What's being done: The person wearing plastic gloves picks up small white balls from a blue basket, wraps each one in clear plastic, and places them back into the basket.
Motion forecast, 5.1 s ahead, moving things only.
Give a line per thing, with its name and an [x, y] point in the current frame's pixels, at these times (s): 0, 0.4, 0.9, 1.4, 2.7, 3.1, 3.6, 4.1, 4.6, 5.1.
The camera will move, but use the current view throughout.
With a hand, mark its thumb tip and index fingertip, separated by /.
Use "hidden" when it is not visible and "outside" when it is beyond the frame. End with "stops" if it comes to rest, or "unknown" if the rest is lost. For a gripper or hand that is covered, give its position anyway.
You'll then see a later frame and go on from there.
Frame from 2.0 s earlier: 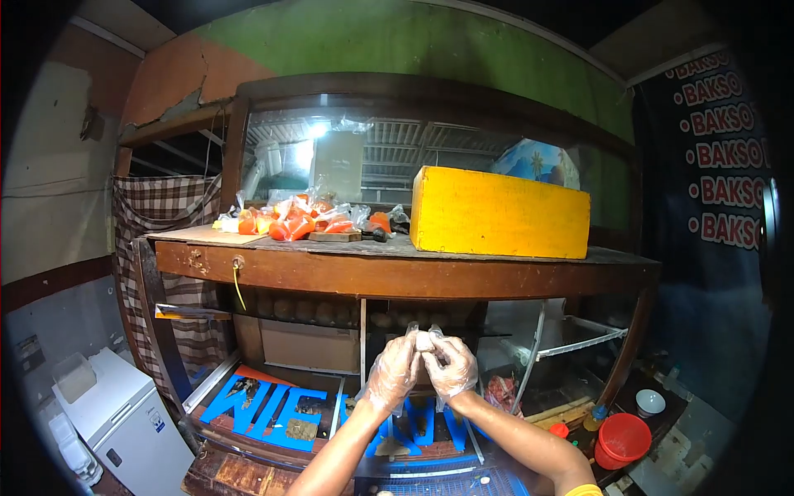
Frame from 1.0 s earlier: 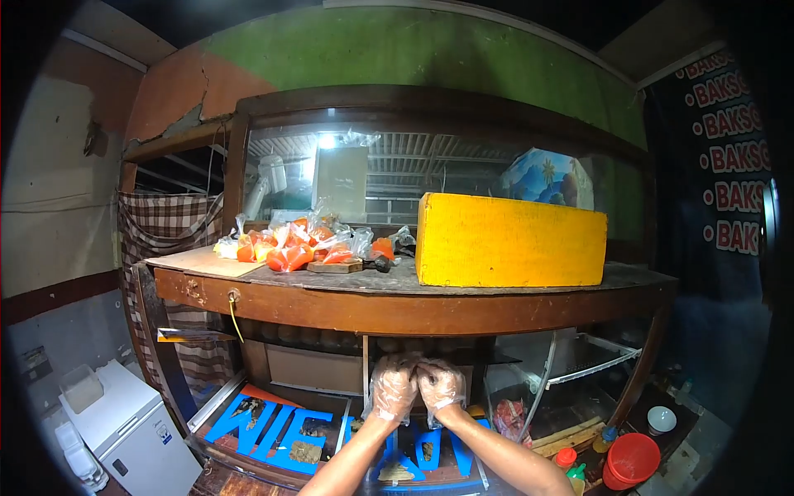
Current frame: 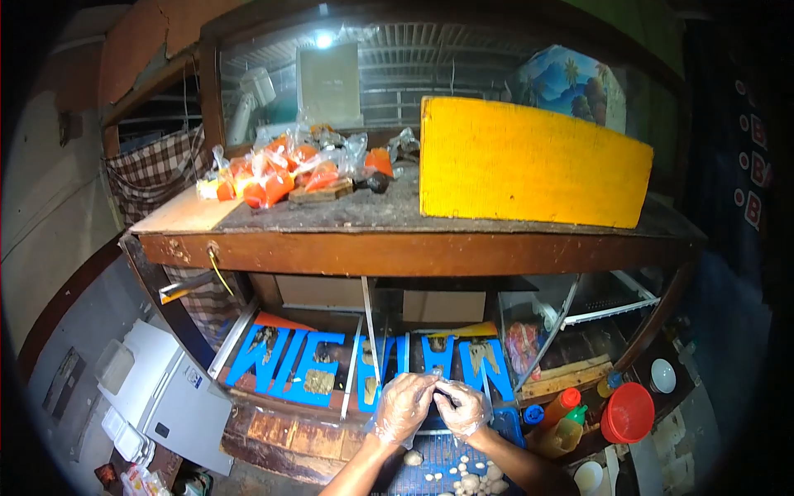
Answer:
white meatball: [413, 458] [414, 457] [416, 456] [417, 455] [428, 457] [437, 441] [451, 412] [459, 378] [458, 349] [448, 326]
left hand: [432, 389]/[435, 378] [427, 422]/[429, 409] [423, 447]/[425, 431] [409, 462]/[413, 445] [426, 468]/[424, 450] [434, 454]/[431, 433] [443, 426]/[441, 399] [454, 389]/[452, 360] [456, 357]/[451, 330] [447, 326]/[445, 300]
right hand: [436, 396]/[437, 383] [427, 432]/[430, 410] [419, 458]/[422, 435] [416, 473]/[419, 449] [432, 468]/[426, 456] [440, 452]/[437, 437] [452, 422]/[452, 405] [463, 391]/[462, 382] [465, 351]/[465, 335] [461, 324]/[459, 313]

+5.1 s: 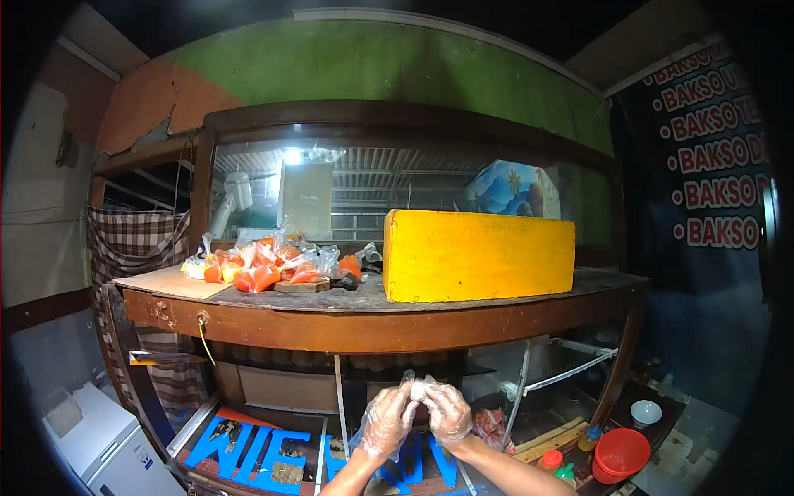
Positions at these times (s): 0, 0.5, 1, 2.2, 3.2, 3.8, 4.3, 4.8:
left hand: [415, 404]/[411, 379] [410, 391]/[406, 370] [408, 384]/[410, 375] [416, 429]/[416, 421] [406, 467]/[405, 459] outside/[397, 486] outside outside
right hand: [428, 400]/[426, 389] [417, 389]/[421, 379] [419, 385]/[418, 378] [422, 433]/[421, 425] [411, 470]/[411, 461] [405, 495]/[403, 486] outside outside

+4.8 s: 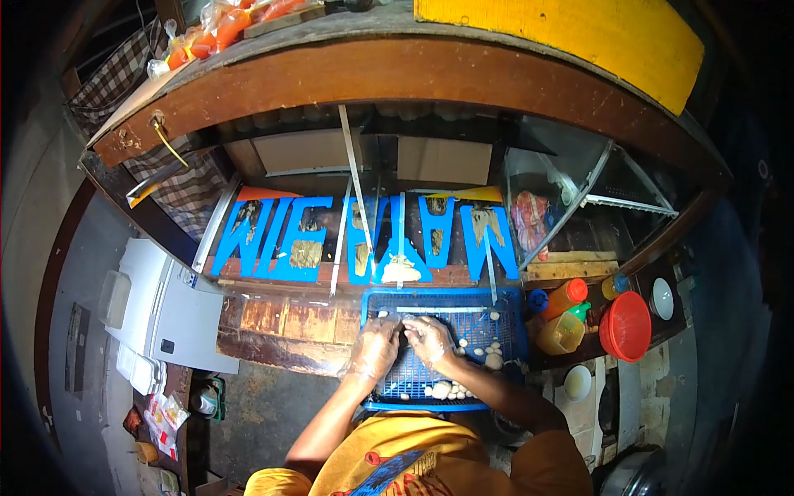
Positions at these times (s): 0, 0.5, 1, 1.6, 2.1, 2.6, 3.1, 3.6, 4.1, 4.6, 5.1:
white meatball: hidden hidden [410, 338] [423, 343] [431, 311] [441, 274] [450, 226] [446, 192] [450, 161] [450, 134] hidden
left hand: [395, 333]/[396, 322] [397, 327]/[397, 322] [405, 333]/[403, 330] [421, 357]/[427, 332] [427, 322]/[427, 295] [435, 287]/[438, 258] [444, 239]/[444, 207] [442, 211]/[438, 180] [446, 179]/[441, 150] [448, 153]/[441, 125] [449, 149]/[445, 137]
right hand: [408, 331]/[406, 323] [410, 335]/[405, 320] [411, 344]/[405, 333] [427, 353]/[425, 337] [436, 323]/[439, 304] [444, 286]/[451, 270] [449, 240]/[460, 218] [450, 211]/[458, 189] [452, 175]/[462, 158] [454, 151]/[462, 148] [454, 152]/[453, 141]

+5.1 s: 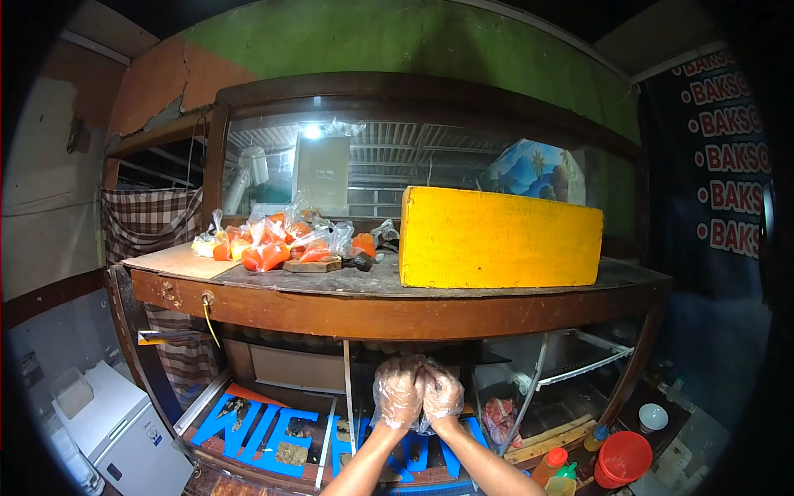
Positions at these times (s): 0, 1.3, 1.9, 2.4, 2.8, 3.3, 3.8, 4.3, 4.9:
white meatball: outside outside outside outside outside outside outside outside [436, 451]
left hand: [422, 371]/[420, 363] [441, 485]/[442, 478] outside outside outside outside outside outside/[438, 493] [424, 466]/[429, 439]
right hand: [427, 373]/[426, 365] [443, 487]/[447, 479] outside outside outside outside outside outside/[450, 489] [434, 464]/[442, 441]

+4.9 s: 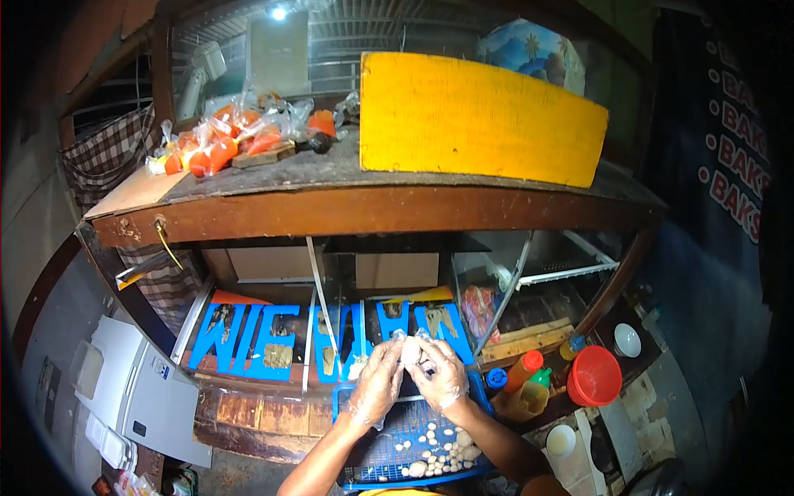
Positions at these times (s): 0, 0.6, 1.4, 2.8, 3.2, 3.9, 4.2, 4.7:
white meatball: [411, 352] [402, 303] [390, 259] hidden hidden hidden hidden hidden
left hand: [400, 367]/[403, 340] [393, 317]/[395, 290] [380, 271]/[383, 249] [392, 290]/[391, 277] [408, 331]/[408, 313] [430, 385]/[432, 371] [434, 401]/[437, 388] [449, 424]/[454, 408]
right hand: [410, 366]/[417, 340] [401, 316]/[412, 290] [388, 271]/[405, 259] [399, 290]/[395, 282] [415, 332]/[411, 320] [434, 386]/[433, 378] [436, 405]/[433, 397] [454, 421]/[451, 418]

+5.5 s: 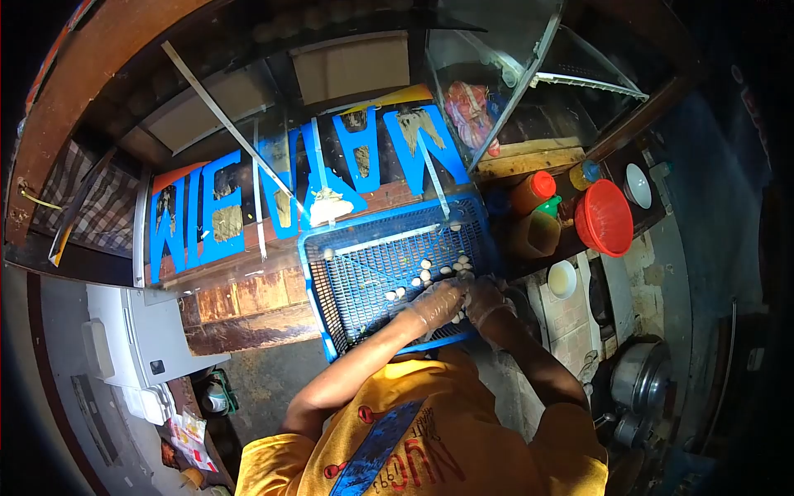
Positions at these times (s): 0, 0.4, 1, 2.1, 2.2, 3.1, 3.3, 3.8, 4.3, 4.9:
white meatball: [466, 278] [466, 278] [447, 292] [393, 239] [388, 232] [347, 102] [339, 74] [322, 32] [317, 26] hidden
left hand: [463, 300]/[470, 282] [459, 307]/[464, 287] [443, 299]/[445, 289] [392, 256]/[380, 225] [387, 250]/[375, 217] [339, 130]/[317, 88] [332, 105]/[311, 63] [312, 58]/[288, 15] [302, 51]/[290, 17] [328, 80]/[324, 61]
right hand: [458, 293]/[460, 284] [456, 301]/[459, 296] [444, 296]/[448, 284] [400, 253]/[402, 222] [395, 246]/[397, 214] [350, 129]/[359, 90] [344, 98]/[354, 61] [324, 48]/[335, 20] [324, 46]/[325, 22] [342, 74]/[339, 58]

